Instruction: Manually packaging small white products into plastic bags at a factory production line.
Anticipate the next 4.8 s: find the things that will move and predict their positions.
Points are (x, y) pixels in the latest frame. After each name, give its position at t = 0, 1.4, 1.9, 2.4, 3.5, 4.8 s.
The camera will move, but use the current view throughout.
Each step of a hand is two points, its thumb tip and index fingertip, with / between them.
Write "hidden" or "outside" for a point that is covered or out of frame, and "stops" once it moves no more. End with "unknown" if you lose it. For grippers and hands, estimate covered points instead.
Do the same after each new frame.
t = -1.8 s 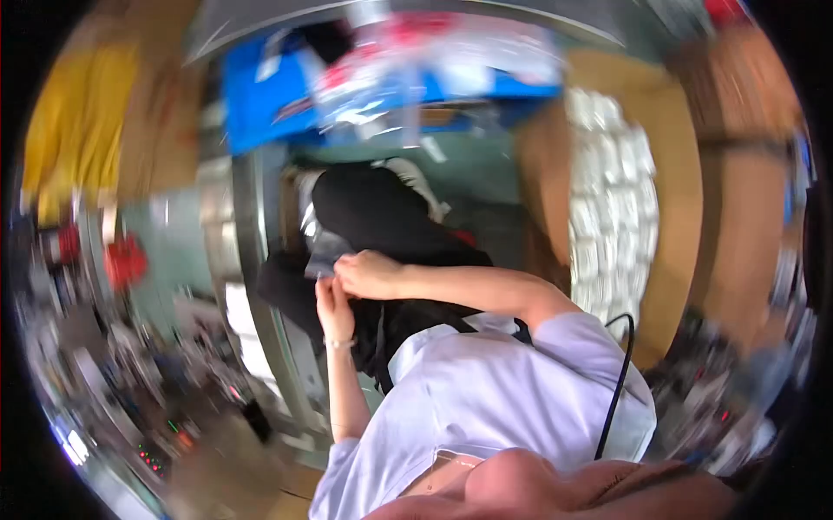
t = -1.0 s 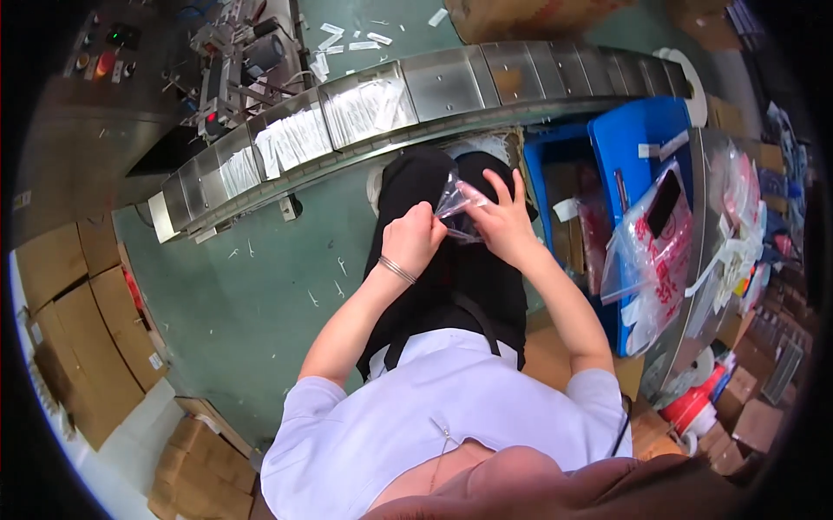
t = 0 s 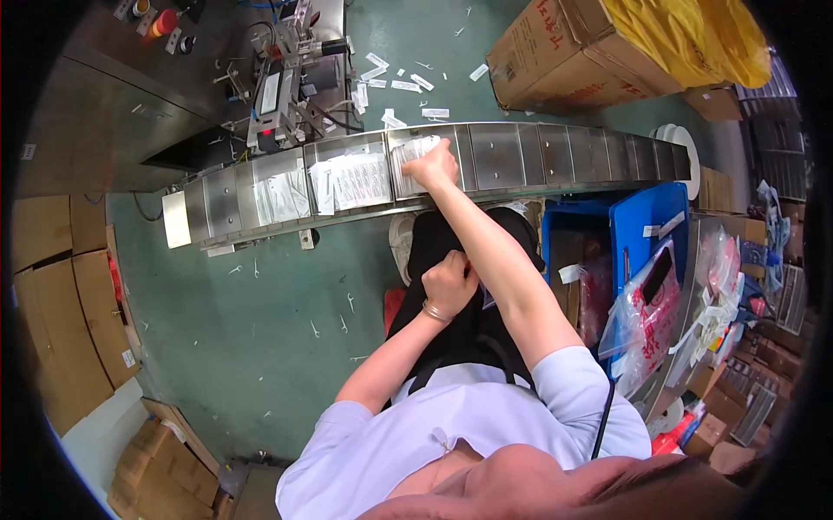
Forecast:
clear plastic zip bag: (485, 289) hidden hidden hidden (505, 254) (517, 281)
bundle of white sachets: (416, 164) (648, 233) (643, 235) (603, 258) hidden hidden
left hand: (477, 259)/(468, 262) (656, 219)/(657, 220) (649, 211)/(650, 220) (597, 208)/(607, 224) (514, 271)/(509, 274) (519, 315)/(528, 286)
right hand: (404, 172)/(446, 148) (620, 238)/(656, 222) (621, 238)/(645, 225) (590, 276)/(605, 236) (509, 283)/(511, 259) (529, 307)/(529, 301)

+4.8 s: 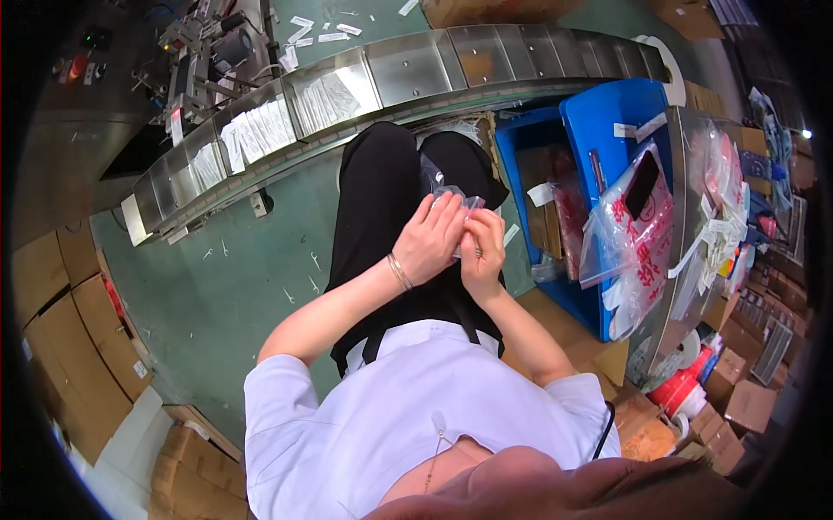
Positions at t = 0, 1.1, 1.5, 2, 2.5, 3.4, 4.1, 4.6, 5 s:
clear plastic zip bag: (452, 201) (435, 236) (435, 236) (435, 236) (435, 236) (435, 236) (435, 236) (430, 228) (425, 223)
bundle of white sachets: hidden (435, 240) (435, 240) (435, 240) (435, 240) (435, 240) (435, 240) (429, 233) (425, 227)
bundle of white sachets: (325, 103) (325, 103) (323, 105) (317, 94) (409, 107) (456, 172) (470, 186) (468, 219) (468, 216)
left hand: (463, 242)/(466, 206) (410, 212)/(373, 163) (313, 113)/(293, 104) (319, 118)/(300, 107) (356, 121)/(355, 109) (476, 161)/(469, 137) (490, 184)/(478, 162) (467, 188)/(458, 191) (457, 196)/(448, 201)
right hand: (469, 231)/(469, 223) (416, 136)/(428, 112) (308, 102)/(347, 94) (287, 107)/(310, 111) (389, 125)/(391, 105) (437, 183)/(458, 153) (458, 227)/(447, 185) (474, 223)/(483, 207) (481, 202)/(481, 199)

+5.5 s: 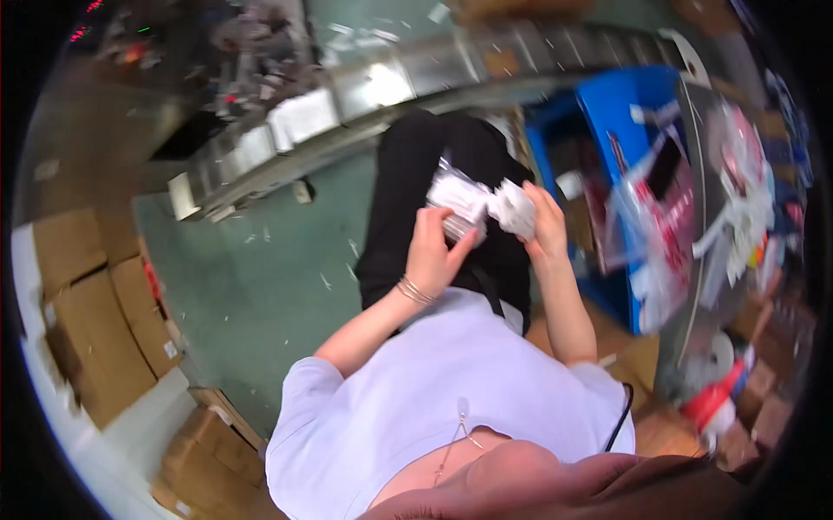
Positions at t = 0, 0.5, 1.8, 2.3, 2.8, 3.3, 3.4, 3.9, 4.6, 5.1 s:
clear plastic zip bag: (457, 199) (465, 203) (467, 196) (480, 200) (464, 201) (464, 211) (464, 213) (467, 209) (455, 184) (462, 181)
bundle of white sachets: (457, 203) (464, 201) (466, 183) hidden hidden hidden hidden hidden hidden hidden
bundle of white sachets: (513, 209) (492, 230) (470, 204) (485, 203) (465, 197) (463, 203) (463, 206) (468, 209) (455, 175) (462, 179)
left hand: (470, 231)/(453, 215) (469, 226)/(464, 222) (468, 214)/(458, 195) (493, 222)/(492, 181) (483, 222)/(454, 163) (481, 215)/(450, 176) (480, 216)/(449, 178) (450, 203)/(437, 187) (449, 194)/(449, 189) (452, 144)/(451, 140)
right hand: (532, 185)/(526, 191) (510, 201)/(507, 210) (484, 197)/(505, 172) (502, 188)/(513, 153) (493, 196)/(490, 192) (486, 203)/(490, 206) (489, 201)/(491, 204) (498, 198)/(500, 201) (450, 218)/(450, 209) (462, 212)/(465, 207)

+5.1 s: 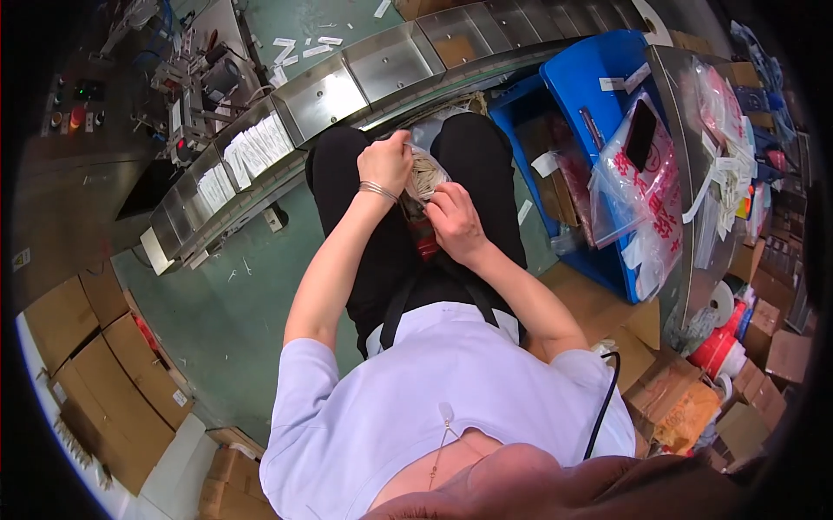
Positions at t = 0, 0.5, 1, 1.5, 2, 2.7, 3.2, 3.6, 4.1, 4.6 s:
clear plastic zip bag: (424, 177) (436, 179) (435, 175) (439, 173) (440, 175) (437, 174) (435, 175) (433, 174) (448, 183) (454, 164)
bundle of white sachets: (424, 177) (435, 178) (433, 177) (436, 176) (438, 177) (434, 177) (433, 177) (431, 177) (444, 190) (446, 169)
left hand: (407, 141)/(404, 136) (419, 135)/(419, 135) (416, 138)/(411, 140) (448, 213)/(465, 205) (455, 219)/(469, 208) (452, 216)/(466, 208) (448, 217)/(462, 207) (448, 220)/(459, 218) (455, 216)/(465, 223) (462, 202)/(470, 209)
right hand: (431, 212)/(433, 207) (447, 218)/(450, 215) (452, 215)/(457, 203) (450, 205)/(457, 187) (454, 206)/(464, 186) (447, 179)/(459, 156) (448, 196)/(460, 171) (441, 166)/(455, 141) (453, 167)/(471, 145) (466, 149)/(484, 127)

